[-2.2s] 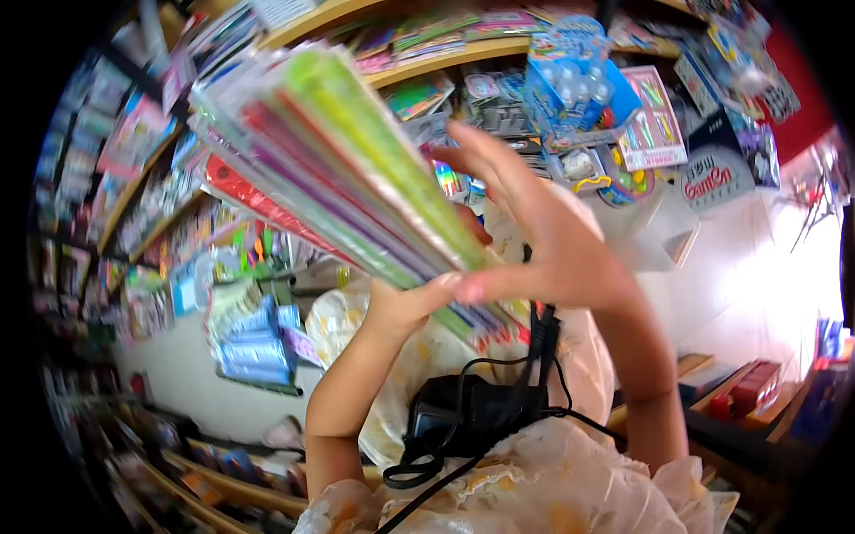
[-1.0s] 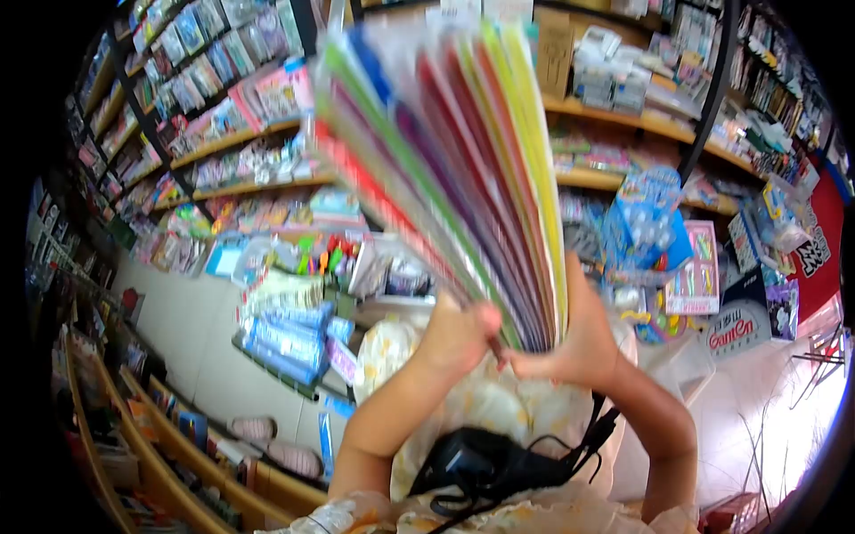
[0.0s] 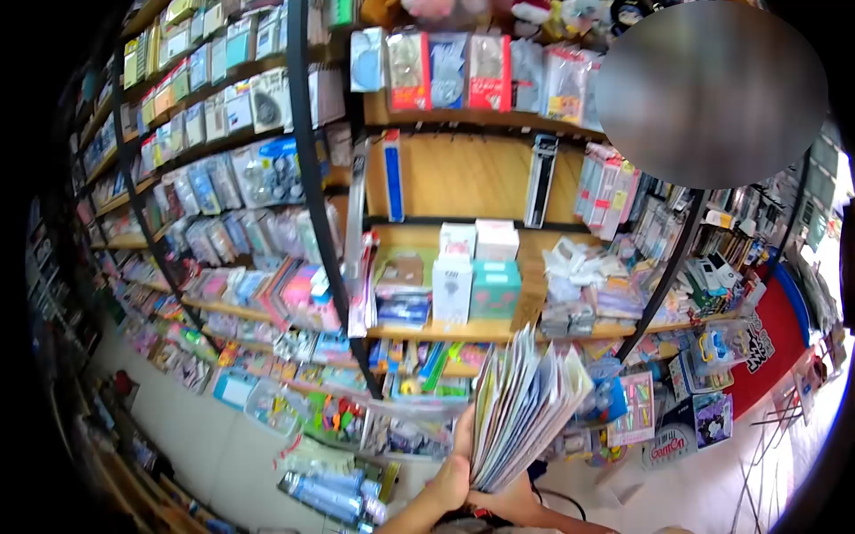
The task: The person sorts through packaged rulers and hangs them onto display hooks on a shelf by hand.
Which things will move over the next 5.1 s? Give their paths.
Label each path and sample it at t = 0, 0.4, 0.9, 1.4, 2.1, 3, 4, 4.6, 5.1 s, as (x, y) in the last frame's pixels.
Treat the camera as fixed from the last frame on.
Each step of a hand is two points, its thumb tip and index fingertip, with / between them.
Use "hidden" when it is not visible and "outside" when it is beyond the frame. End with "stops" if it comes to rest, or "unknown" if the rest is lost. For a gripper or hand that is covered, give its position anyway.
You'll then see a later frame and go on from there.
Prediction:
stack of packaged colorful rulers: (521, 414) (672, 391) (712, 345) (665, 335) (535, 400) (292, 391) (308, 357) (289, 333) (295, 374)
packaged lime green ruler: hidden hidden hidden hidden (541, 421) (324, 391) (351, 332) (381, 254) (383, 168)
left hand: (458, 451)/(479, 394) (650, 461)/(637, 375) (695, 359)/(699, 332) (664, 351)/(655, 325) (522, 415)/(556, 395) (315, 460)/(353, 401) (352, 416)/(372, 357) (343, 406)/(345, 359) (326, 414)/(321, 368)
right hand: (458, 492)/(480, 443) (566, 463)/(572, 410) (642, 403)/(644, 368) (632, 384)/(627, 359) (546, 357)/(530, 371) (299, 277)/(285, 232) (322, 229)/(311, 227) (362, 191)/(353, 182) (371, 134)/(370, 129)

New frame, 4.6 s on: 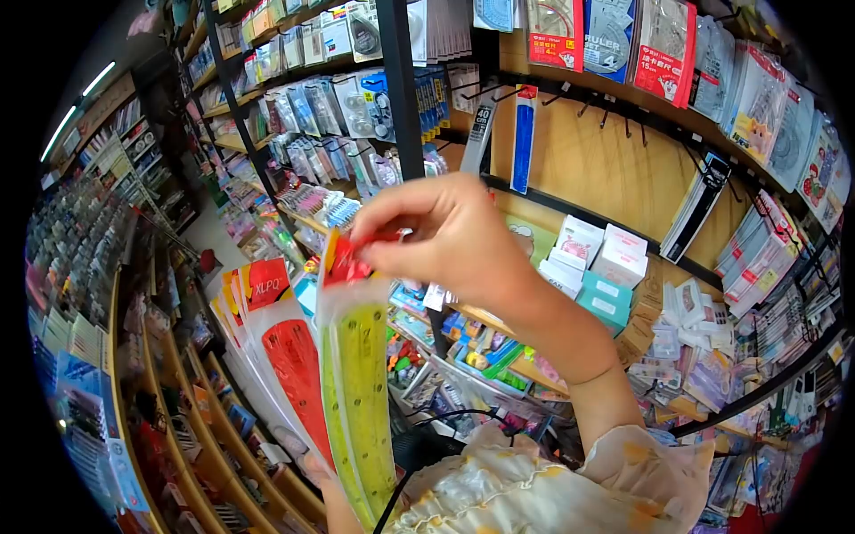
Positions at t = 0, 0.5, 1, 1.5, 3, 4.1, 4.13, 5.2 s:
stack of packaged colorful rulers: (287, 367) (285, 408) (279, 429) (277, 434) (282, 442) (289, 444) (290, 443) (318, 462)
packaged lime green ruler: (355, 394) (496, 140) (471, 181) (502, 138) (486, 165) (494, 165) (495, 165) (475, 174)
left hand: (313, 465)/(343, 411) (298, 461)/(317, 407) (294, 469)/(301, 417) (291, 480)/(297, 428) (296, 478)/(297, 426) (300, 478)/(303, 432) (300, 479)/(304, 433) (315, 486)/(323, 446)
right hand: (369, 253)/(356, 233) (486, 90)/(487, 83) (491, 95)/(495, 91) (489, 91)/(493, 86) (484, 102)/(486, 94) (492, 93)/(489, 90) (492, 94)/(489, 91) (484, 97)/(481, 91)

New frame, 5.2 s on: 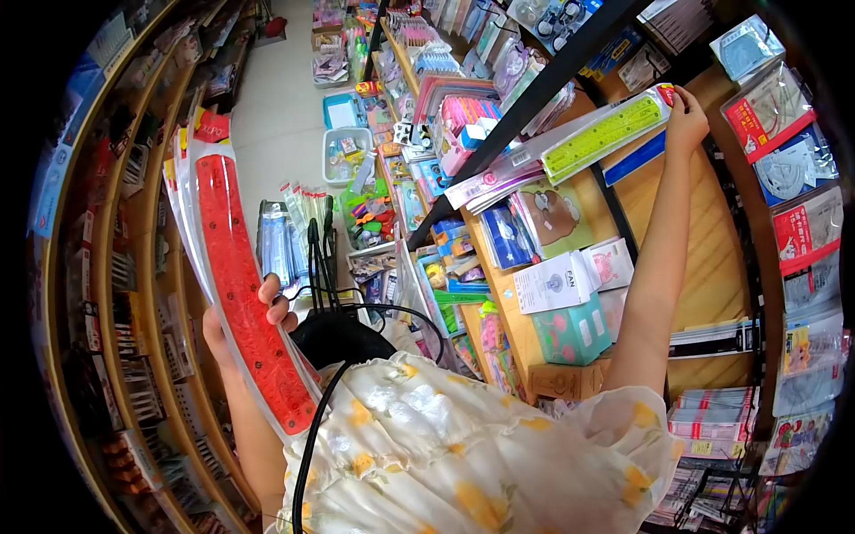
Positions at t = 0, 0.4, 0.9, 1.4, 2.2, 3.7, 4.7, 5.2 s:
stack of packaged colorful rulers: (234, 280) (253, 283) (283, 286) (311, 256) (301, 262) (322, 231) (310, 233) (294, 231)
packaged lime green ruler: (608, 135) (629, 138) (620, 143) (649, 141) (587, 117) (621, 141) (609, 131) (629, 133)
packaged lime green ruler: (611, 147) (634, 167) (621, 162) (644, 168) (639, 147) stops
left hand: (211, 310)/(253, 264) (235, 329)/(275, 269) (267, 317)/(303, 269) (298, 273)/(328, 238) (285, 276)/(318, 250) (310, 240)/(341, 221) (300, 241)/(331, 221) (277, 239)/(309, 219)
right hand: (677, 94)/(677, 87) (676, 97)/(679, 90) (678, 111)/(684, 111) (684, 132)/(687, 136) (676, 86)/(678, 84) (679, 88)/(680, 87) stops

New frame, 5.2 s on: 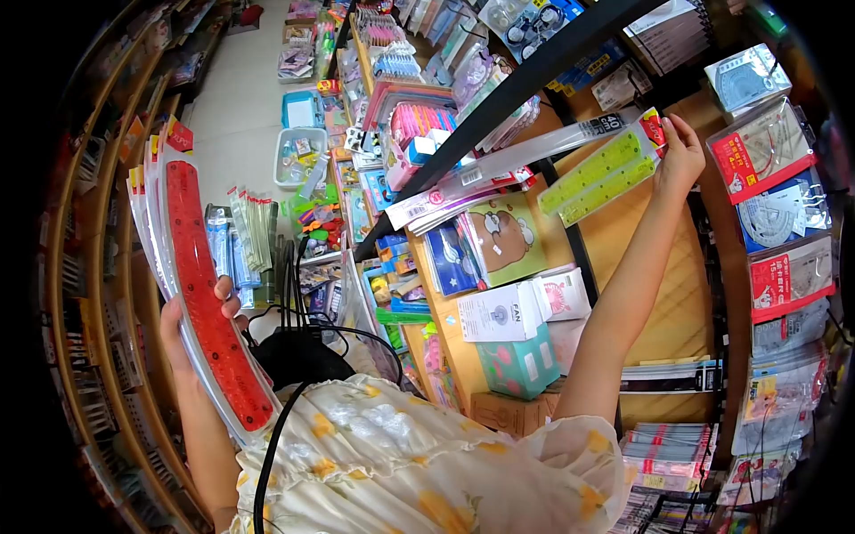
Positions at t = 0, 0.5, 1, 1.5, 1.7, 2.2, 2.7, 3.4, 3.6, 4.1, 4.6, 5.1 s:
stack of packaged colorful rulers: (194, 283) (189, 274) (171, 283) (138, 304) (125, 317) (76, 256) (68, 277) (56, 291) (50, 297) (61, 258) (107, 225) (117, 213)
packaged lime green ruler: (597, 166) (588, 183) (589, 165) (622, 183) stops
small bunch of packaged rulers with red front: hidden hidden hidden hidden hidden hidden hidden hidden (68, 271) (116, 213) (288, 227) (438, 133)
left hand: (175, 295)/(210, 266) (168, 292)/(204, 257) (156, 301)/(188, 267) (136, 348)/(156, 293) (121, 363)/(144, 294) (82, 329)/(106, 275) (65, 328)/(86, 290) (57, 320)/(67, 296) (54, 318)/(67, 299) (62, 281)/(81, 261) (106, 216)/(122, 207) (114, 210)/(132, 202)
right hand: (664, 118)/(670, 114) (671, 132)/(679, 127) (630, 143)/(637, 154) (629, 180)/(636, 205) (559, 250)/(591, 255) (84, 361)/(114, 252) (72, 348)/(93, 278) (67, 333)/(73, 283) (66, 320)/(74, 278) (102, 266)/(110, 227) (232, 266)/(265, 236) (360, 196)/(450, 187)

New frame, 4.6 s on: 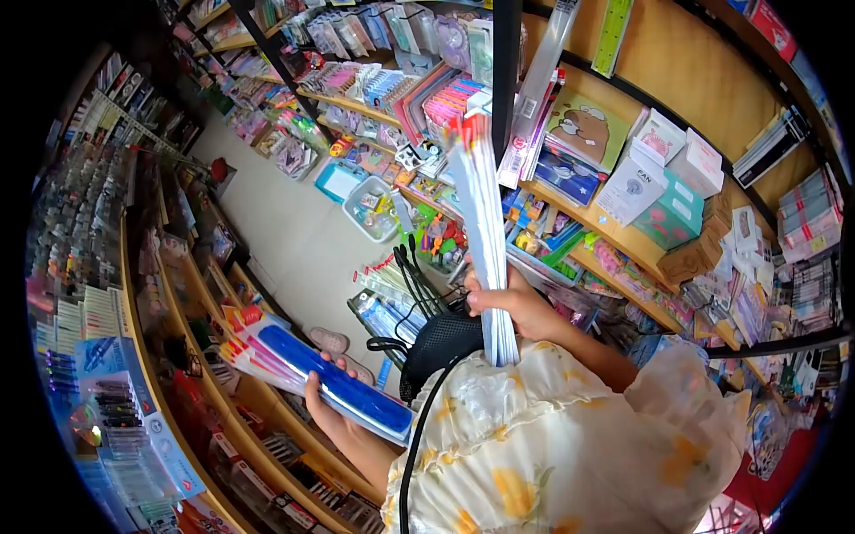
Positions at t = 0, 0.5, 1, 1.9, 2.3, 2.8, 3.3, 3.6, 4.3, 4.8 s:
stack of packaged colorful rulers: (318, 376) (324, 360) (325, 384) (336, 400) (339, 374) (337, 399) (338, 377) (358, 260) (348, 309) (326, 314)
small bunch of packaged rulers with red front: (484, 240) (518, 100) (582, 101) (607, 34) (607, 49) (599, 57) (606, 63) (419, 231) (376, 292) (360, 293)
left hand: (313, 372)/(317, 354) (322, 358)/(327, 342) (318, 378)/(325, 365) (335, 393)/(344, 386) (343, 365)/(355, 360) (335, 391)/(342, 376) (338, 378)/(339, 359) (412, 296)/(403, 269) (355, 301)/(361, 273) (341, 306)/(334, 300)
right hand: (470, 299)/(468, 262) (512, 180)/(560, 127) (596, 129)/(557, 114) (595, 55)/(604, 37) (599, 63)/(605, 47) (592, 68)/(599, 53) (597, 82)/(601, 63) (453, 273)/(413, 241) (406, 336)/(395, 289) (400, 325)/(385, 298)

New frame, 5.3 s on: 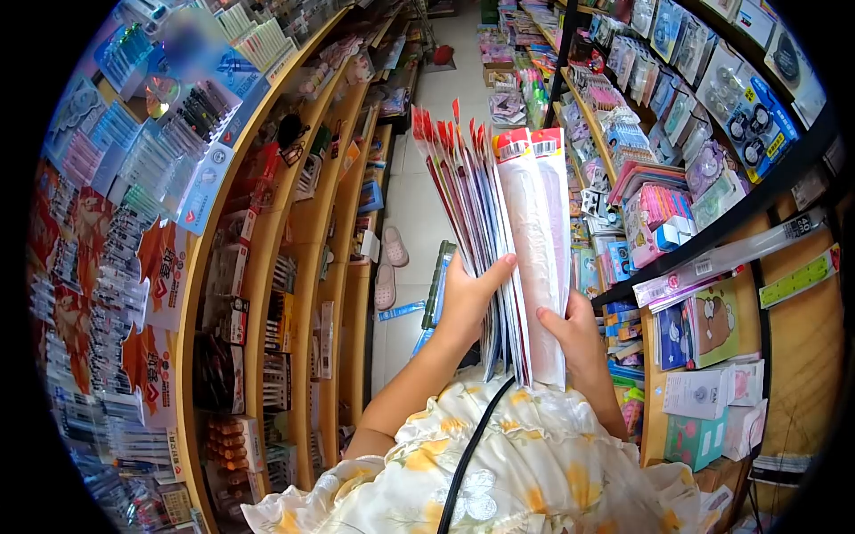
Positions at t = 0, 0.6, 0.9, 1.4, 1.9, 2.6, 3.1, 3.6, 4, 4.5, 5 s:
stack of packaged colorful rulers: (474, 240) (464, 245) (455, 252) (451, 254) (448, 266) (446, 277) (438, 280) (418, 285) (407, 287) (406, 287) (406, 295)
small bunch of packaged rulers with red front: (537, 254) (739, 228) (818, 262) (809, 304) (804, 309) (802, 307) (800, 315) (795, 313) (797, 312) (797, 311) (804, 312)
left hand: (511, 257)/(498, 243) (481, 251)/(479, 246) (464, 253)/(462, 240) (456, 256)/(453, 240) (450, 262)/(450, 249) (447, 270)/(447, 255) (439, 275)/(439, 258) (419, 278)/(419, 264) (403, 283)/(408, 271) stops
right hand: (541, 313)/(535, 283) (683, 264)/(719, 252) (786, 286)/(813, 294) (785, 326)/(802, 333) (786, 326)/(795, 332) (786, 319)/(787, 328) (789, 325)/(789, 331) (785, 324)/(787, 329) (787, 323)/(789, 330) (789, 321)/(807, 326) (797, 320)/(816, 322)

